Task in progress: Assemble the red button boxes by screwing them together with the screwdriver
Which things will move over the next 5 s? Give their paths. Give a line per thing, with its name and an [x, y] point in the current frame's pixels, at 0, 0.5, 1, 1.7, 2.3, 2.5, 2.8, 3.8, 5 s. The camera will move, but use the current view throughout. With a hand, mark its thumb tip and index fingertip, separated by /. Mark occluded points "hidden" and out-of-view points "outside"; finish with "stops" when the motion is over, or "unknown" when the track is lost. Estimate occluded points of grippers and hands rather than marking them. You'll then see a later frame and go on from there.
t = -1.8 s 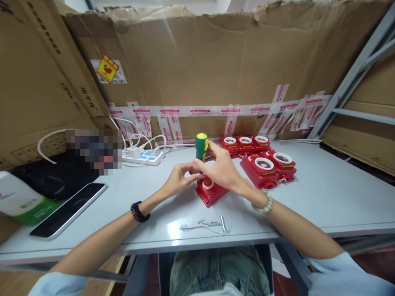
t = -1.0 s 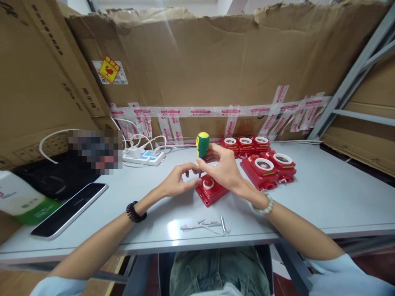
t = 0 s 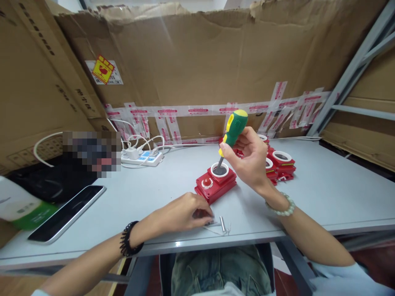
green and yellow screwdriver: [231, 134] [243, 138] [240, 147] [272, 134] [268, 135] [265, 136] [264, 136] [243, 154] [229, 171]
red button box cover: [215, 178] [217, 178] [215, 165] [239, 139] [236, 142] [233, 143] [233, 143] [217, 157] [213, 161]
small black plate: hidden hidden hidden [219, 172] [177, 164] [149, 175] stops
white plastic ring: [220, 169] [220, 170] [216, 155] [245, 124] [239, 129] [235, 132] [234, 133] [208, 160] [202, 167]
left hand: [210, 222]/[215, 222] [218, 200]/[213, 168] [218, 183]/[209, 154] [226, 176]/[222, 169] [183, 168]/[178, 166] [156, 175]/[150, 172] [149, 182]/[145, 175] [209, 172]/[211, 152] [201, 156]/[200, 176]
right hand: [221, 145]/[229, 138] [234, 145]/[240, 143] [226, 148]/[237, 154] [257, 125]/[267, 141] [253, 127]/[262, 143] [249, 129]/[259, 145] [247, 131]/[258, 145] [229, 148]/[228, 162] [213, 184]/[218, 150]

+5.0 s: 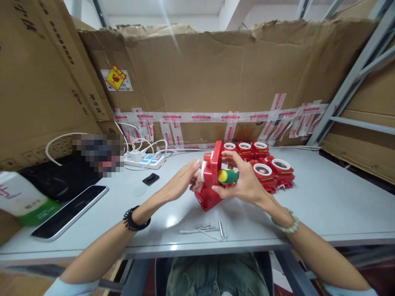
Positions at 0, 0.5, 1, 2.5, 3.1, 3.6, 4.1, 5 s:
green and yellow screwdriver: [228, 176] [232, 171] [222, 188] [232, 176] [233, 170] [240, 179] [248, 156] [247, 154]
red button box cover: [214, 166] [217, 166] [206, 174] [217, 160] [217, 159] [223, 174] [218, 180] [175, 154]
red button box base: [210, 199] [210, 199] [210, 199] [210, 199] [210, 199] [210, 199] [220, 195] [177, 161]
white plastic ring: [203, 171] [205, 170] [196, 176] [176, 164] [165, 177] [156, 186] stops
left hand: [202, 161]/[201, 180] [205, 177]/[209, 156] [201, 163]/[202, 172] [183, 164]/[185, 159] [186, 183]/[187, 160] [210, 178]/[216, 160] [224, 191]/[213, 172] [181, 158]/[169, 149]
right hand: [213, 188]/[218, 156] [214, 182]/[219, 153] [210, 198]/[211, 161] [217, 185]/[223, 152] [216, 177]/[221, 152] [228, 153]/[228, 172] [247, 138]/[236, 153] [246, 138]/[238, 154]

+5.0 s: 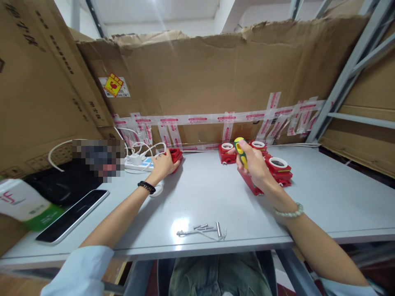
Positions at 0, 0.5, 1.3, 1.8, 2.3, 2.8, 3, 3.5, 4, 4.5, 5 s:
green and yellow screwdriver: [241, 153] [290, 138] [248, 150] [228, 164] [222, 169] [220, 170] [219, 171] [218, 172] [206, 191] [237, 197] [245, 193]
red button box base: [175, 163] [164, 168] stops
red button box with white ring: [252, 181] [259, 176] [206, 187] [193, 176] [192, 171] [192, 173] [193, 173] [192, 172] [184, 168] [185, 170] [199, 184]
small metal hammer with chain: hidden hidden hidden [203, 194] [199, 195] [199, 195] [199, 195] [199, 195] [188, 194] [218, 200] [247, 224]
left hand: [180, 160]/[168, 152] [236, 175]/[253, 162] [198, 197]/[205, 175] [195, 191]/[196, 167] [195, 186]/[193, 162] [196, 185]/[194, 163] [196, 185]/[194, 165] [197, 186]/[194, 163] [187, 179]/[183, 159] [189, 182]/[186, 161] [202, 199]/[201, 175]
right hand: [239, 138]/[233, 153] [316, 120]/[275, 135] [231, 154]/[237, 156] [215, 166]/[220, 173] [214, 176]/[221, 179] [215, 179]/[222, 184] [217, 181]/[224, 184] [215, 179]/[220, 181] [209, 196]/[209, 194] [244, 203]/[243, 201] [240, 201]/[239, 197]

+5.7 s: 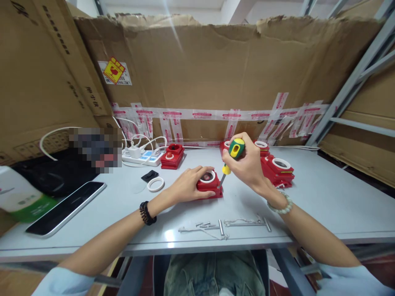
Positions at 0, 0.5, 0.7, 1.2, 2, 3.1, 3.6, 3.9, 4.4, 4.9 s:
green and yellow screwdriver: [233, 155] [226, 157] [222, 158] [224, 155] [221, 157] [224, 154] [221, 154] stops
left hand: [215, 194]/[214, 171] [215, 194]/[215, 171] [215, 194]/[215, 172] [222, 180]/[222, 177] [226, 183]/[222, 184] [225, 182]/[222, 177] [223, 179]/[219, 178] [224, 180]/[221, 180] [223, 182]/[219, 182] [218, 188]/[218, 186]
right hand: [225, 152]/[231, 146] [216, 152]/[222, 143] [213, 152]/[217, 146] [221, 155]/[216, 142] [211, 162]/[211, 148] [213, 159]/[217, 151] [212, 160]/[217, 153] [212, 161]/[218, 152] [211, 161]/[215, 151] [213, 162]/[217, 147]

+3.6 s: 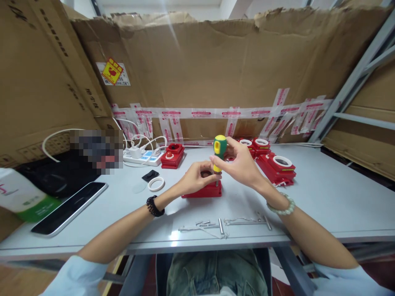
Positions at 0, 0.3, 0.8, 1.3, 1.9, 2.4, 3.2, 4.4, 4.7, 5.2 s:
left hand: [223, 177]/[219, 177] [223, 179]/[220, 179] [222, 181]/[219, 181] [218, 187]/[217, 185] [218, 187]/[215, 185] [210, 189]/[216, 183] [217, 185]/[218, 184] [215, 187]/[216, 185] [212, 187]/[213, 186] [217, 185]/[217, 182]
right hand: [210, 159]/[215, 151] [211, 159]/[216, 151] [209, 160]/[214, 149] [211, 161]/[216, 146] [212, 159]/[219, 143] [212, 160]/[217, 146] [216, 161]/[216, 141] [213, 160]/[218, 154] [212, 162]/[213, 147] [216, 161]/[216, 143]

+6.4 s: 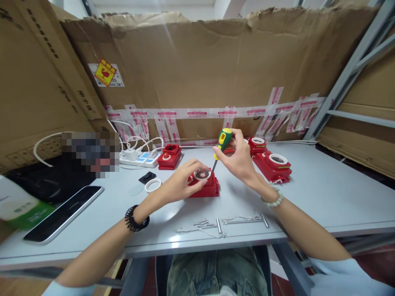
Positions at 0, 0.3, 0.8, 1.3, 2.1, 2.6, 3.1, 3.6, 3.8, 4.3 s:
green and yellow screwdriver: [222, 144] [220, 144] [220, 143] [213, 143] stops
left hand: [206, 180]/[209, 175] [210, 184]/[213, 169] [211, 184]/[212, 169] [213, 181]/[212, 164] [218, 163]/[219, 162] [216, 164]/[215, 164] stops
right hand: [214, 148]/[224, 134] [211, 148]/[222, 136] [213, 148]/[222, 135] [206, 145]/[209, 129] [207, 141]/[210, 134] [205, 145]/[207, 136] [204, 145]/[207, 137] [205, 144]/[211, 138] [208, 146]/[204, 134] [210, 148]/[204, 135]

